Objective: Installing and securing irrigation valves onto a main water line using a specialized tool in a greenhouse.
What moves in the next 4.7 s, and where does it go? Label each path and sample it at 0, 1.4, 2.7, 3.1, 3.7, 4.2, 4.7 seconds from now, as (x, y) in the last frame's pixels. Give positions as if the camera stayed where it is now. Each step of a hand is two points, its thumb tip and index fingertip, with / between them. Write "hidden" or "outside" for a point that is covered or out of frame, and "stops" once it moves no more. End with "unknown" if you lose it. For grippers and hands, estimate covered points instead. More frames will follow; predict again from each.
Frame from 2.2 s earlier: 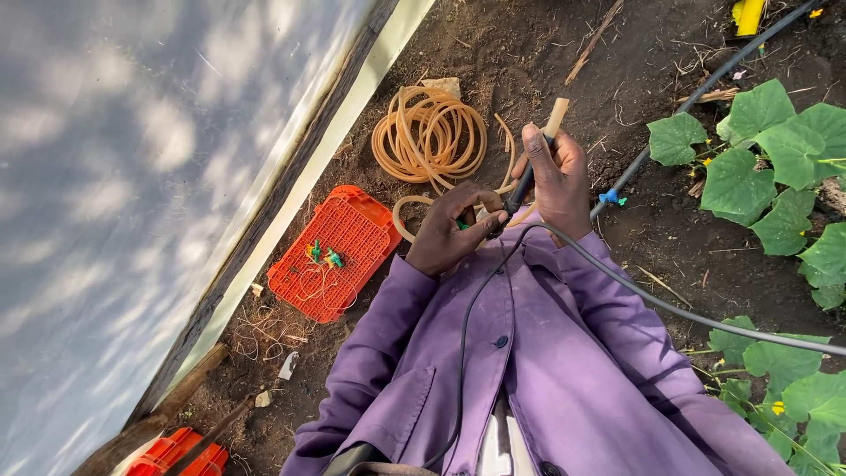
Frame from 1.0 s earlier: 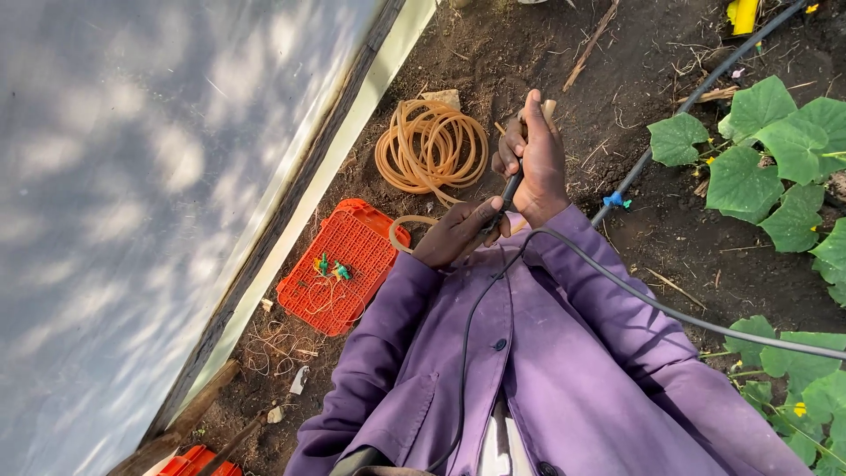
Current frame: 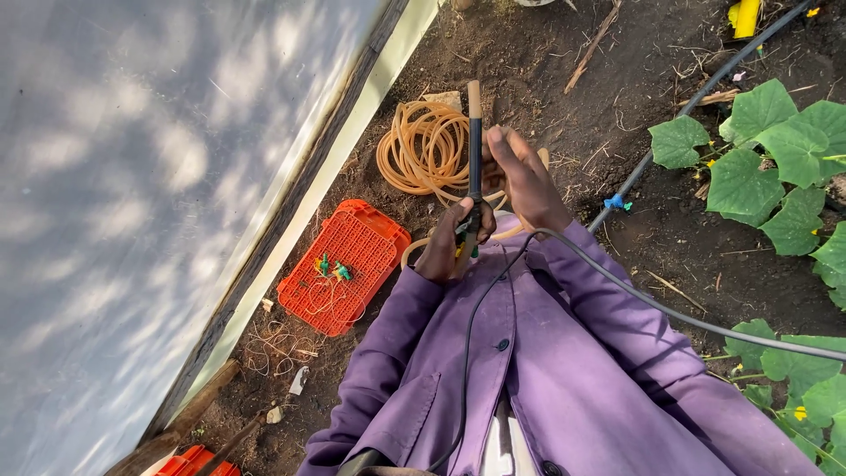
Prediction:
short black pipe piece: (475, 159) (523, 194) (509, 169) (509, 162) (514, 178) stops
orange hose with black connector: (472, 227) (499, 244) (496, 217) (494, 201) (510, 203) stops
left hand: (470, 196)/(495, 223) (501, 221)/(510, 246) (514, 206)/(500, 218) (511, 191)/(494, 197) (526, 199)/(507, 209) (523, 198)/(507, 216) (524, 189)/(503, 201)
right hand: (494, 134)/(477, 145) (539, 180)/(520, 160) (526, 78)/(516, 108) (525, 109)/(508, 128) (539, 128)/(530, 141) (539, 114)/(533, 130) (531, 123)/(520, 136)

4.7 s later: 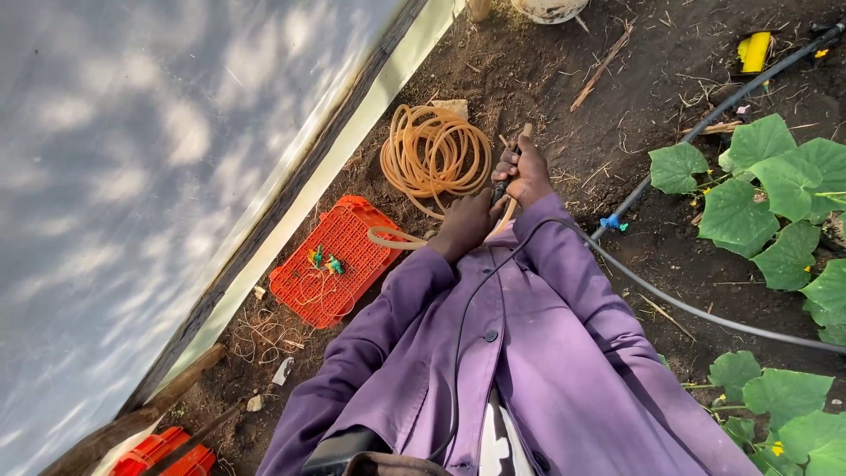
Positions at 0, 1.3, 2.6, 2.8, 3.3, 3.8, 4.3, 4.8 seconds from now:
green valve with yellow handle: hidden hidden hidden (459, 206) (460, 206) (461, 205) (466, 229) (467, 229)
orange hose with black connector: (493, 205) (471, 207) (471, 205) (473, 202) (478, 211) (477, 207) (480, 219) (483, 218)
left hand: (508, 196)/(488, 206) (494, 197)/(476, 197) (489, 193)/(492, 192) (494, 195)/(485, 198) (481, 192)/(499, 195) (497, 192)/(496, 204) (485, 186)/(499, 197) (492, 198)/(492, 206)
right hand: (524, 134)/(513, 146) (527, 95)/(514, 122) (553, 93)/(533, 121) (548, 95)/(531, 122) (558, 97)/(540, 121) (554, 91)/(537, 118) (558, 86)/(539, 114) (554, 88)/(544, 125)

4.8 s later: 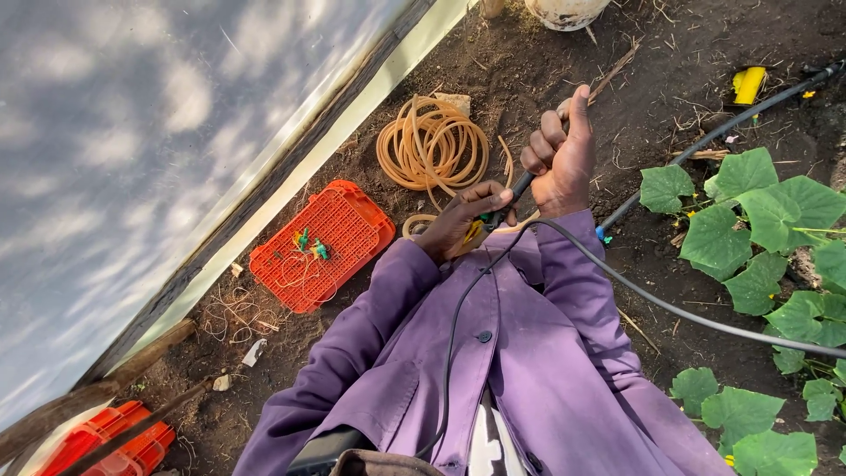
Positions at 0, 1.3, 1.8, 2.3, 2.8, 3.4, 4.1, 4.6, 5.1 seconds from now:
short black pipe piece: (527, 177) (521, 192) (521, 187) (519, 190) (517, 186) (512, 192) (514, 187) (509, 183) (515, 177)
green valve with yellow handle: (480, 226) (491, 257) (489, 243) (478, 247) (466, 248) (490, 260) (483, 251) (478, 244) (486, 247)
orange hose with black connector: (497, 217) (497, 240) (500, 232) (493, 238) (481, 229) (488, 237) (486, 231) (481, 228) (490, 224)
left hand: (509, 198)/(508, 205) (494, 192)/(520, 203) (501, 212)/(503, 211) (503, 209)/(519, 215) (484, 191)/(507, 203) (500, 202)/(501, 236) (503, 204)/(510, 227) (496, 188)/(505, 221) (507, 197)/(522, 209)
right hand: (587, 93)/(569, 130) (572, 89)/(552, 123) (568, 83)/(552, 118) (572, 89)/(550, 121) (566, 82)/(545, 124) (558, 92)/(541, 135) (568, 86)/(545, 129) (561, 78)/(540, 124) (573, 76)/(550, 114)

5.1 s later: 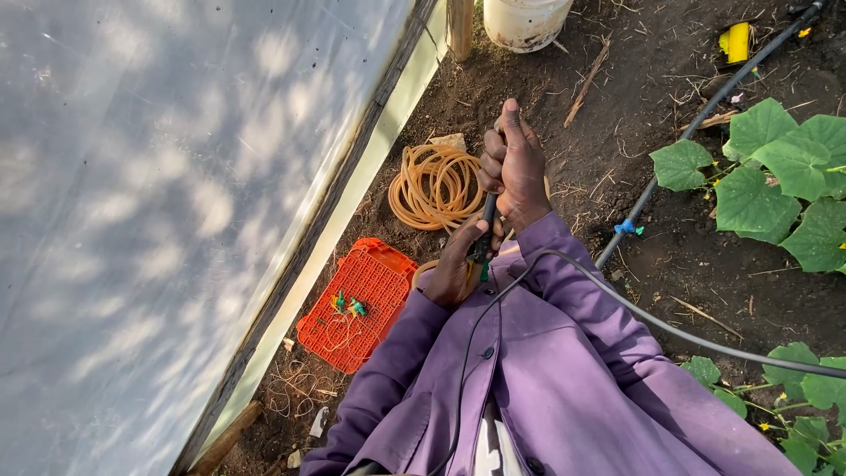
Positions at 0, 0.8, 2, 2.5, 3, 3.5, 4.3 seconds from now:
short black pipe piece: (490, 200) (524, 178) (466, 213) (491, 221) (482, 225) (482, 225) (501, 232)
green valve with yellow handle: (481, 268) (485, 291) (474, 271) stops
orange hose with black connector: (480, 247) (489, 264) (492, 290) (487, 301) (489, 299) (496, 302) (480, 297)
left hand: (487, 219)/(505, 227) (497, 234)/(504, 266) (470, 259)/(488, 236) (479, 252)/(488, 243) (480, 243)/(490, 261) (481, 253)/(492, 265) (487, 274)/(487, 249)
right hand: (514, 102)/(505, 138) (560, 83)/(543, 111) (464, 196)/(464, 180) (494, 190)/(506, 185) (481, 194)/(483, 190) (478, 197)/(477, 194) (506, 202)/(507, 200)

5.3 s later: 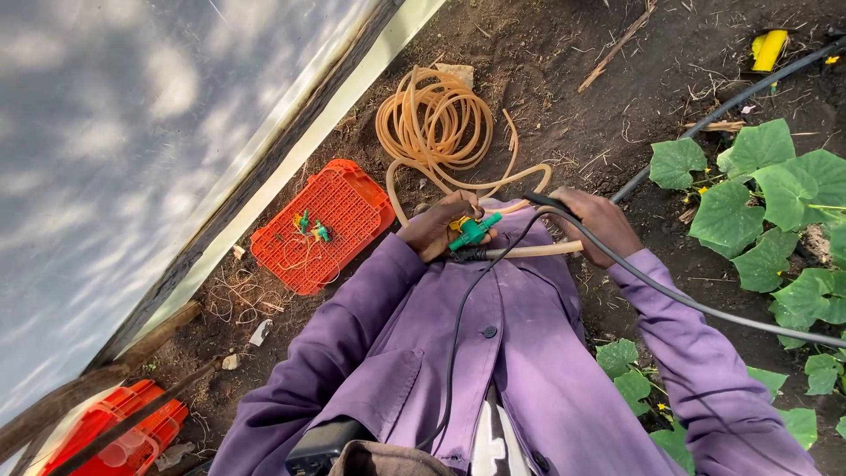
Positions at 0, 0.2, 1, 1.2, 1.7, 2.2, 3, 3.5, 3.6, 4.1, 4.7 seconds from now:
short black pipe piece: (553, 205) (587, 190) (500, 226) (492, 229) (490, 228) (485, 228) (481, 226) (477, 233) (467, 235) (449, 233) (448, 236)
green valve with yellow handle: (473, 231) (475, 227) (429, 213) (426, 217) (421, 214) (402, 221) (389, 225) (374, 243) (372, 244) stops
orange hose with black connector: (471, 255) (469, 258) (218, 254) stops
left hand: (482, 215)/(482, 206) (486, 212)/(488, 198) (444, 176)/(444, 180) (434, 171)/(437, 180) (415, 156)/(426, 172) (404, 158)/(416, 179) (396, 168)/(405, 188) (390, 189)/(388, 215) (388, 190)/(382, 217) (381, 181)/(366, 215) (366, 176)/(363, 215)
right hand: (542, 208)/(546, 207) (574, 189)/(571, 189) (502, 235)/(525, 240) (488, 239)/(509, 238) (490, 241)/(500, 226) (481, 240)/(488, 225) (477, 238)/(485, 221) (467, 246)/(479, 238) (457, 244)/(477, 251) (446, 233)/(471, 270) (435, 246)/(450, 237)

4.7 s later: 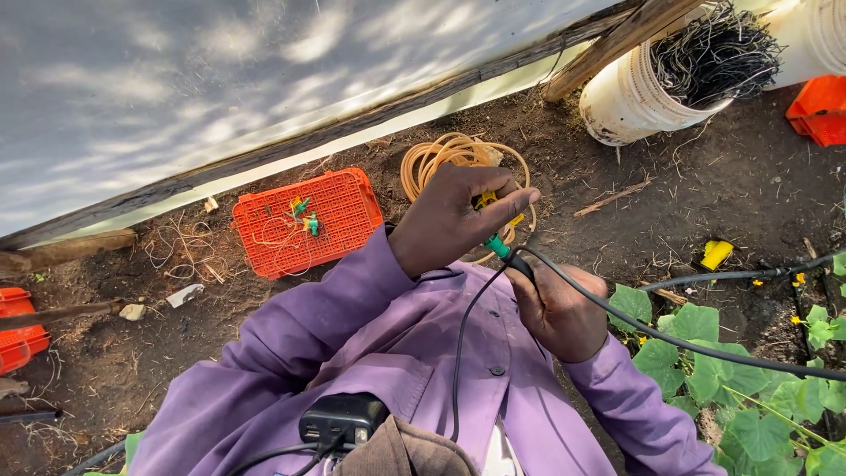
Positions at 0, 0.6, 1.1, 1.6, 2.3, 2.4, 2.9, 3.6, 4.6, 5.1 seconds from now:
short black pipe piece: (522, 268) (516, 261) (568, 244) (506, 265) (510, 264) (510, 262) (502, 233) (517, 250) (490, 312) (527, 315)
green valve with yellow handle: (493, 238) (503, 234) (489, 227) (488, 210) (487, 220) (487, 220) (479, 196) (476, 213) (437, 299) (452, 309)
left hand: (528, 188)/(499, 216) (557, 191)/(519, 214) (506, 203)/(519, 206) (501, 183)/(487, 185) (488, 183)/(477, 174) (488, 181)/(476, 174) (485, 157)/(475, 150) (493, 226)/(475, 186) (457, 323)/(450, 319) (443, 319)/(467, 292)
right hand: (511, 272)/(519, 271) (527, 254)/(514, 285) (551, 243)/(554, 253) (495, 260)/(495, 259) (504, 261)/(498, 264) (507, 260)/(497, 262) (506, 235)/(491, 259) (517, 232)/(507, 262) (480, 322)/(501, 317) (507, 311)/(508, 325)

